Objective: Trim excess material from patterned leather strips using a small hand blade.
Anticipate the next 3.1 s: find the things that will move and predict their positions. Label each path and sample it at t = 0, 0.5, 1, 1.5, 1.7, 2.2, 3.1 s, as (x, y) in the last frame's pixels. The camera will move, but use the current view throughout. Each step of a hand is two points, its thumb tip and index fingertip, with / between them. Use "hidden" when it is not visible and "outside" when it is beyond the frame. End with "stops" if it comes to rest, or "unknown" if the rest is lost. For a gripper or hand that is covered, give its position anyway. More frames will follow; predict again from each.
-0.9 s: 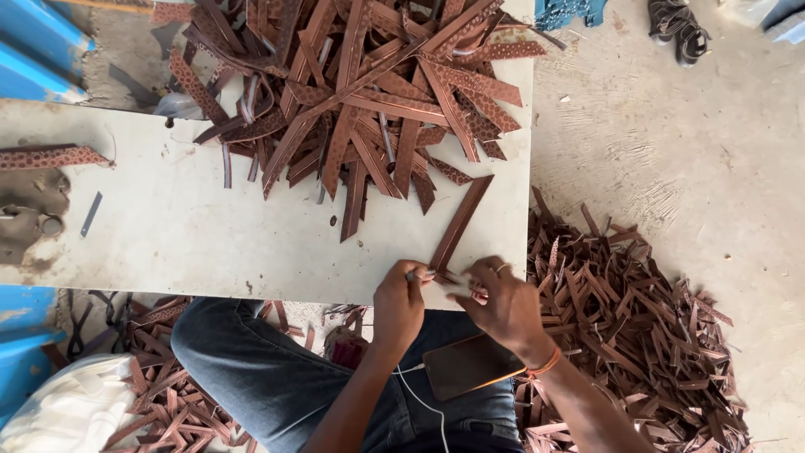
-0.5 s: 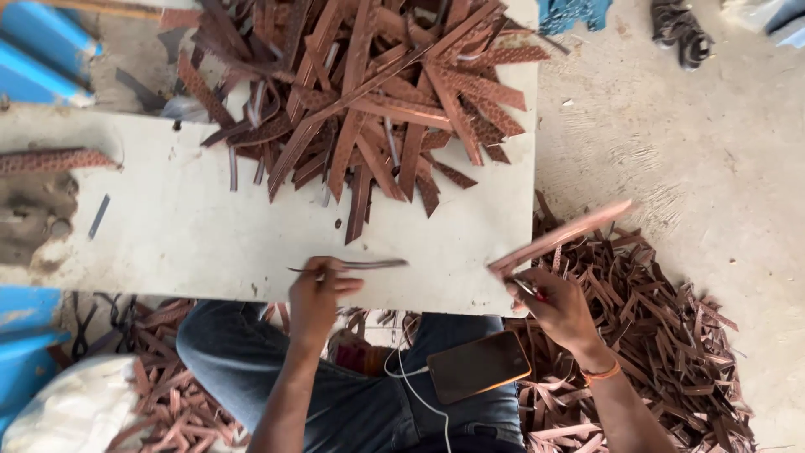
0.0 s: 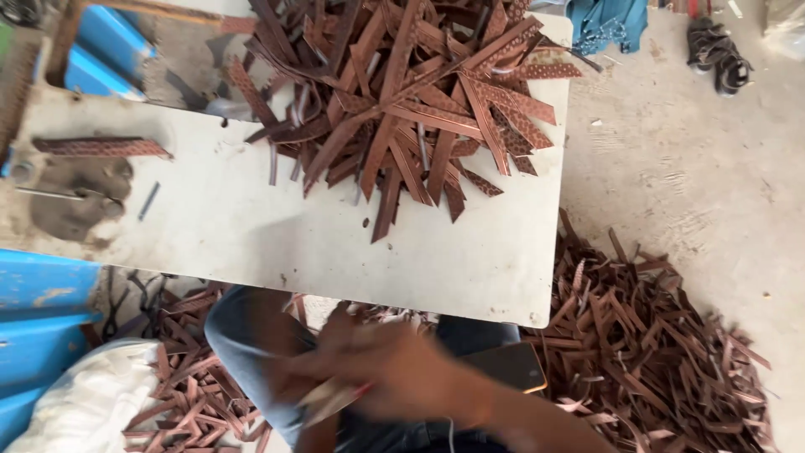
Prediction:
brown V-shaped leather strip: (425, 116) (425, 116) (416, 174) (477, 228) stops
small red-handled snips: (335, 398) (479, 278) (532, 275) (565, 269) (505, 272) (498, 282) (474, 279)
left hand: (343, 326)/(339, 327) (368, 165)/(356, 155) (415, 238)/(413, 233) (452, 279)/(436, 256) (464, 281)/(455, 263) (457, 268)/(451, 267) (456, 268)/(447, 271)
right hand: (350, 391)/(299, 364) (475, 273)/(467, 267) (515, 262)/(500, 262) (568, 270)/(561, 251) (514, 279)/(503, 248) (497, 290)/(483, 267) (480, 280)/(476, 265)

